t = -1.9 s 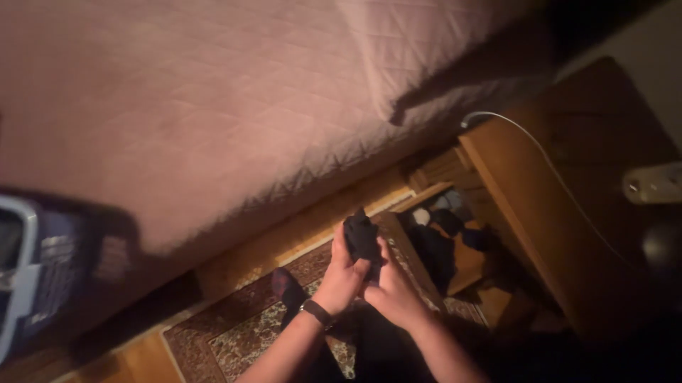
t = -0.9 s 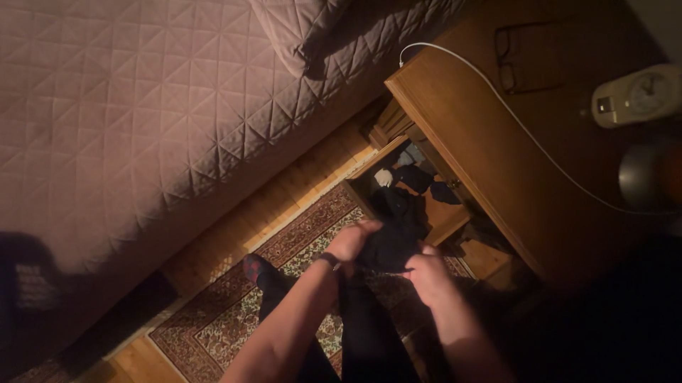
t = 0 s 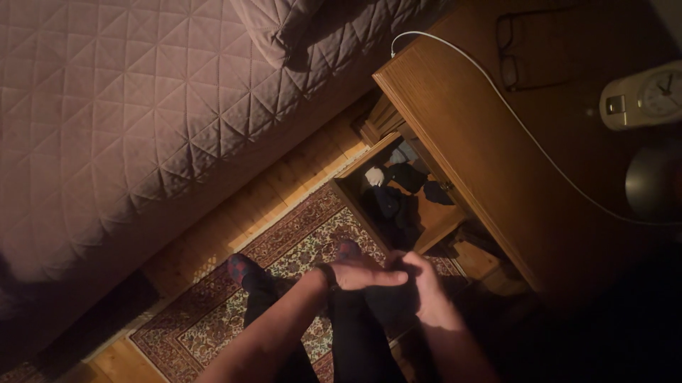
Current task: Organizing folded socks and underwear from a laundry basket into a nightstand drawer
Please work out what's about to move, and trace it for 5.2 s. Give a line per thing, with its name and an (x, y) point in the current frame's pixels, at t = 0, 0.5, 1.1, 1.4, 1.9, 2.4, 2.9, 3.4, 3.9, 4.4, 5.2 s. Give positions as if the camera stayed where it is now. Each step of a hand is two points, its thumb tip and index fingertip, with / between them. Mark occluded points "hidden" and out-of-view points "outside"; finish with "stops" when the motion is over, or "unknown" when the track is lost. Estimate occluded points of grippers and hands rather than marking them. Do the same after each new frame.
left hand: (414, 278)/(379, 269) (351, 241)/(348, 238) (322, 269)/(316, 291) (257, 294)/(263, 301) outside outside outside outside outside outside outside
right hand: (395, 255)/(388, 256) (410, 201)/(422, 204) (416, 239)/(416, 252) (391, 269)/(391, 262) (209, 310)/(216, 313) outside outside outside outside outside outside

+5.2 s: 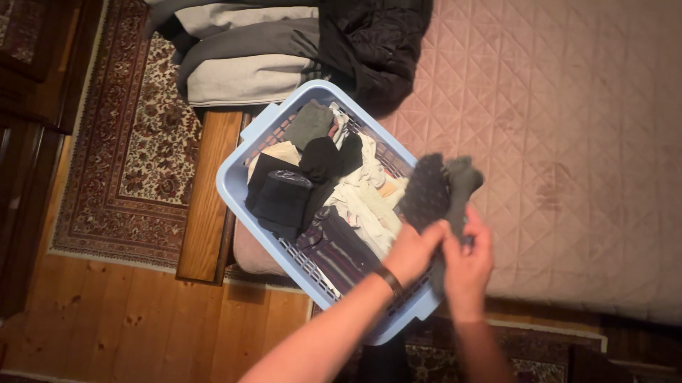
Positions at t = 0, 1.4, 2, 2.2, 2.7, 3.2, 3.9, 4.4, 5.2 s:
grey pinstriped underwear: (459, 202) (238, 295) (239, 295) (239, 294) (238, 290) (274, 274) hidden hidden hidden
dark dotted underwear with yellow lettering: (425, 195) (171, 298) (169, 297) (167, 296) (165, 291) (210, 260) hidden hidden hidden
purple and navy striped underwear: (339, 251) (339, 251) (326, 247) (321, 249) (332, 250) (362, 267) (285, 301) (244, 292) (234, 287)
white boxer briefs: hidden (276, 250) (276, 250) (276, 250) (276, 250) (276, 250) (276, 250) (276, 250) (290, 258)
left hand: (446, 221)/(436, 221) (201, 290)/(219, 279) (201, 288)/(220, 276) (202, 288)/(220, 275) (200, 283)/(219, 270) (236, 255)/(266, 251) (236, 282)/(277, 280) (219, 291)/(242, 282) (206, 289)/(227, 275)
right hand: (449, 229)/(464, 232) (339, 277)/(344, 260) (328, 235)/(331, 202) (331, 239)/(327, 225) (338, 262)/(349, 246) (357, 264)/(363, 244) (299, 295)/(305, 270) (316, 266)/(316, 250) (336, 249)/(342, 234)

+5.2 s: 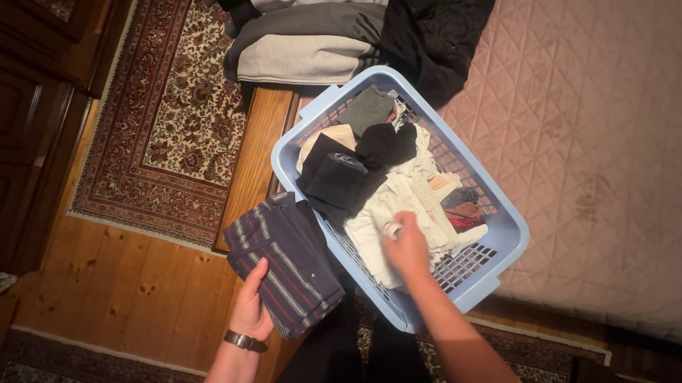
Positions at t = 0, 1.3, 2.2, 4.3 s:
purple and navy striped underwear: (283, 264) (349, 259) hidden hidden
white boxer briefs: (384, 236) (467, 296) outside outside
left hand: (264, 261)/(280, 250) (337, 242)/(360, 244) outside outside
right hand: (386, 237)/(393, 223) (461, 284)/(447, 257) outside outside

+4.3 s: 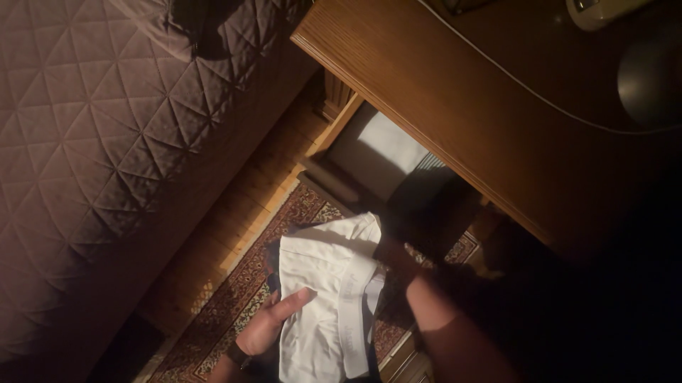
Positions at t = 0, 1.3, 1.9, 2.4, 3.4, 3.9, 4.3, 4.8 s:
white boxer briefs: (328, 298) (424, 211) (420, 207) (421, 208) (421, 208) hidden hidden hidden
left hand: (309, 290)/(316, 281) (329, 308)/(333, 296) (330, 302)/(330, 293) (328, 301)/(332, 293) (292, 342)/(292, 323) outside outside outside
right hand: (344, 240)/(342, 240) (441, 205)/(439, 201) (449, 218)/(459, 210) (440, 202)/(459, 175) (397, 246)/(405, 243) unknown

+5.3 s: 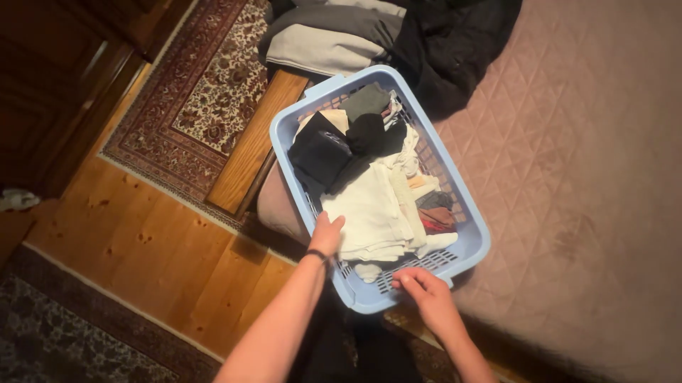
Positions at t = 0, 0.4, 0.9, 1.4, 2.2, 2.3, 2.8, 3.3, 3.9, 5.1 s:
folded white undershirt: (368, 215) (371, 219) (372, 209) (407, 275) (404, 294) (402, 294) (406, 289) (409, 288) outside outside
folded white undershirt: hidden hidden hidden (364, 206) (374, 220) (376, 218) (397, 255) (417, 262) outside outside
left hand: (342, 217)/(327, 212) (333, 199)/(314, 196) (348, 221)/(339, 215) (351, 241)/(355, 231) (342, 199)/(347, 194) (346, 205)/(347, 198) (400, 278)/(386, 270) (388, 263)/(396, 274) (473, 373)/outside outside
right hand: (404, 278)/(395, 278) (368, 253)/(361, 252) (352, 213)/(362, 211) (406, 269)/(413, 263) (406, 290)/(413, 288) (404, 290)/(410, 291) (400, 290)/(400, 279) (401, 307)/(420, 301) outside outside

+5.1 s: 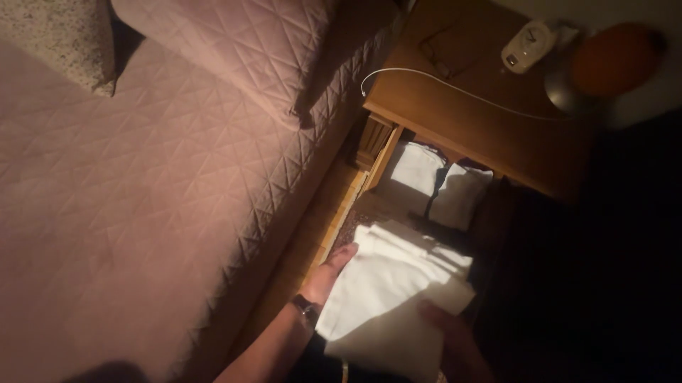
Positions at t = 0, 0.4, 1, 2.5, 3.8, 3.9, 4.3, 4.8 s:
folded white undershirt: (392, 303) (425, 188) (408, 177) hidden hidden hidden hidden hidden
folded white undershirt: (410, 240) (439, 153) hidden hidden hidden hidden hidden hidden
left hand: (353, 252)/(359, 245) (340, 255)/(340, 245) (347, 243)/(354, 243) outside outside outside outside outside
right hand: (433, 310)/(434, 301) (442, 181)/(436, 179) (422, 184)/(426, 190) unknown

